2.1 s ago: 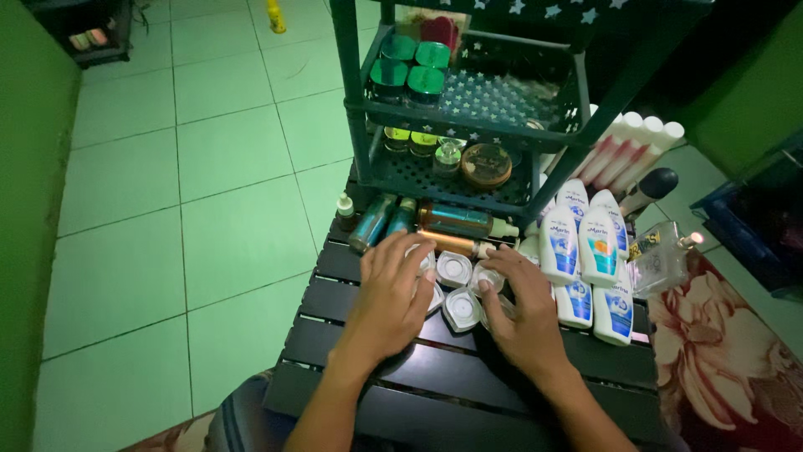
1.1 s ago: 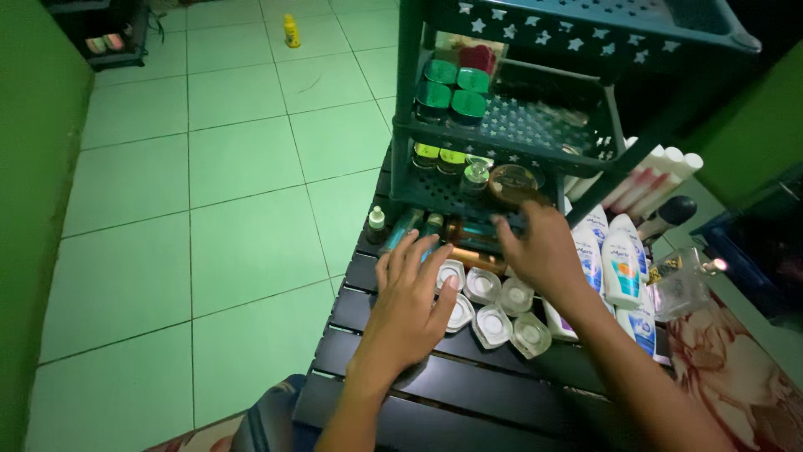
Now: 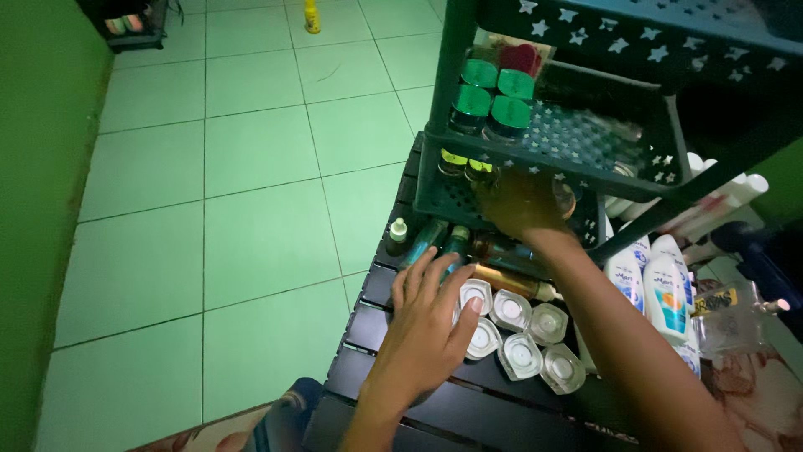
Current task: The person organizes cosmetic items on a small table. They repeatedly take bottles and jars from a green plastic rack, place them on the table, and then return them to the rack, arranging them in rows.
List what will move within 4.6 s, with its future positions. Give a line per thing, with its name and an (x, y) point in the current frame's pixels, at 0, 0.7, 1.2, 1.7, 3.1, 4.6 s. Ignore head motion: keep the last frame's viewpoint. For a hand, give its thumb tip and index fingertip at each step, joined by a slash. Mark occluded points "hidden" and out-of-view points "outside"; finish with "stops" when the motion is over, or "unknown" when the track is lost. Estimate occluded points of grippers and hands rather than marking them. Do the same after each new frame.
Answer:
round brown jar with black and gold lid: (557, 198) (559, 200) (560, 201) (527, 270) (533, 369) (676, 427)
left hand: (476, 303)/(468, 268) (485, 308)/(476, 276) (489, 316)/(482, 282) (497, 315)/(482, 269) (478, 322)/(530, 318) (613, 418)/(624, 394)
right hand: (471, 183)/(495, 177) (515, 208)/(528, 193) (526, 196)/(537, 197) (500, 282)/(542, 234) (498, 399)/(553, 339) outside/(701, 400)

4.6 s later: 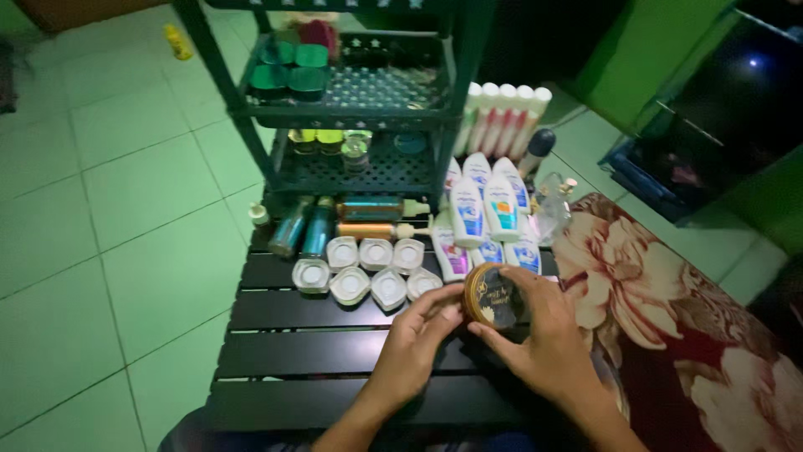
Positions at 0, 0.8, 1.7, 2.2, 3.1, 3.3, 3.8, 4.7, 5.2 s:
round brown jar with black and gold lid: (497, 298) (521, 327) (513, 329) stops
tiny dark bottle: hidden hidden hidden hidden hidden hidden hidden (358, 168) (389, 241)
left hand: (449, 308)/(464, 288) (499, 343)/(498, 314) (441, 281)/(429, 241) (355, 225)/(329, 184) (346, 222)/(326, 187) (348, 222)/(328, 186) (350, 225)/(329, 187) (348, 229)/(328, 189) (388, 259)/(394, 227)
right hand: (477, 329)/(505, 269) (504, 355)/(536, 302) (479, 302)/(510, 253) (396, 243)/(405, 197) (368, 191)/(380, 160) (372, 169)/(377, 142) (375, 143)/(379, 132) (369, 173)/(361, 160) (404, 244)/(399, 217)

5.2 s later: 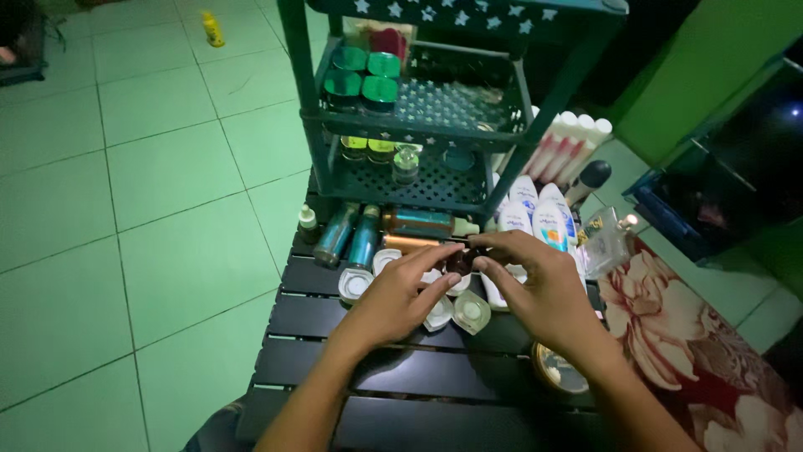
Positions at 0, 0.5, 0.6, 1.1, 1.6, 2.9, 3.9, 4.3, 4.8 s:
tiny dark bottle: (459, 261) (489, 281) (495, 283) (537, 307) (550, 319) hidden hidden hidden hidden
left hand: (457, 279)/(463, 246) (484, 305)/(486, 268) (488, 308)/(490, 271) (509, 329)/(521, 290) (524, 348)/(534, 305) (412, 261)/(397, 216) (379, 248)/(358, 203) (374, 246)/(350, 198) (374, 241)/(351, 195)
right hand: (477, 266)/(473, 238) (499, 277)/(499, 257) (504, 279)/(505, 259) (544, 309)/(544, 286) (559, 322)/(558, 300) (427, 247)/(435, 224) (388, 202)/(412, 191) (370, 107)/(389, 87) (362, 111)/(414, 38)

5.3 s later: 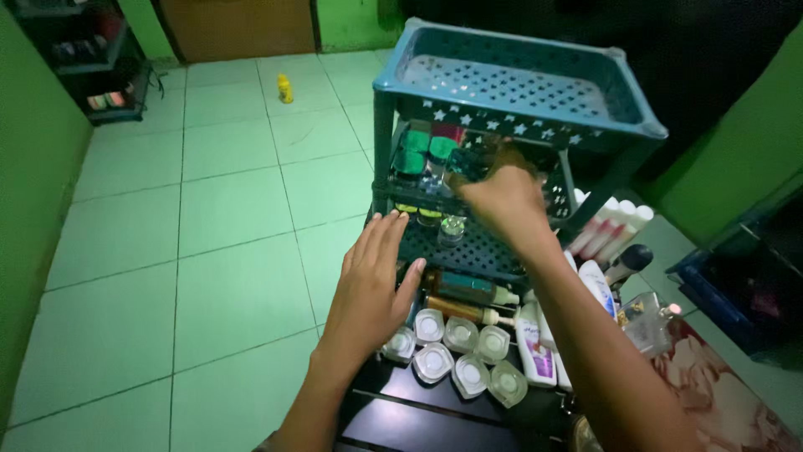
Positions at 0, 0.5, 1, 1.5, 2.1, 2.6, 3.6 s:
small clear jar with green lid: (465, 166) (463, 179) (458, 227) (430, 308) (383, 378) (381, 382) (437, 393)
left hand: (420, 265)/(402, 215) (437, 212)/(419, 167) (437, 276)/(442, 207) (443, 342)/(427, 281) (388, 405)/(386, 357) (388, 411)/(388, 361) (437, 419)/(414, 385)
right hand: (446, 177)/(495, 146) (448, 198)/(481, 160) (449, 239)/(472, 194) (455, 290)/(430, 297) (445, 350)/(439, 335) (450, 355)/(445, 341) (459, 356)/(454, 342)

